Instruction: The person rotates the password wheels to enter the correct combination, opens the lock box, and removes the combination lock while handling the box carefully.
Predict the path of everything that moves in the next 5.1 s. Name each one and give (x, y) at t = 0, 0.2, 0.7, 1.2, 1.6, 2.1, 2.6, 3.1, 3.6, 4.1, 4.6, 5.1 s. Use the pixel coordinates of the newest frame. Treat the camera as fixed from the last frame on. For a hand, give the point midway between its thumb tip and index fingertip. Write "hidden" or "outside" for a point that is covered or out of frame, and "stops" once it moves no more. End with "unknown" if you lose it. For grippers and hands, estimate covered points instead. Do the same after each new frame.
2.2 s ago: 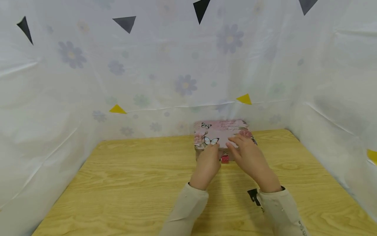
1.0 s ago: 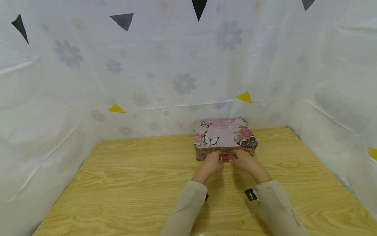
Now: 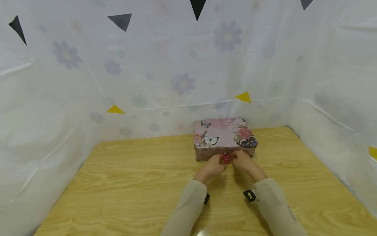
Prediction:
right hand: (234, 159) (235, 159) (234, 158) (231, 160) (231, 162) (229, 161) (226, 160) stops

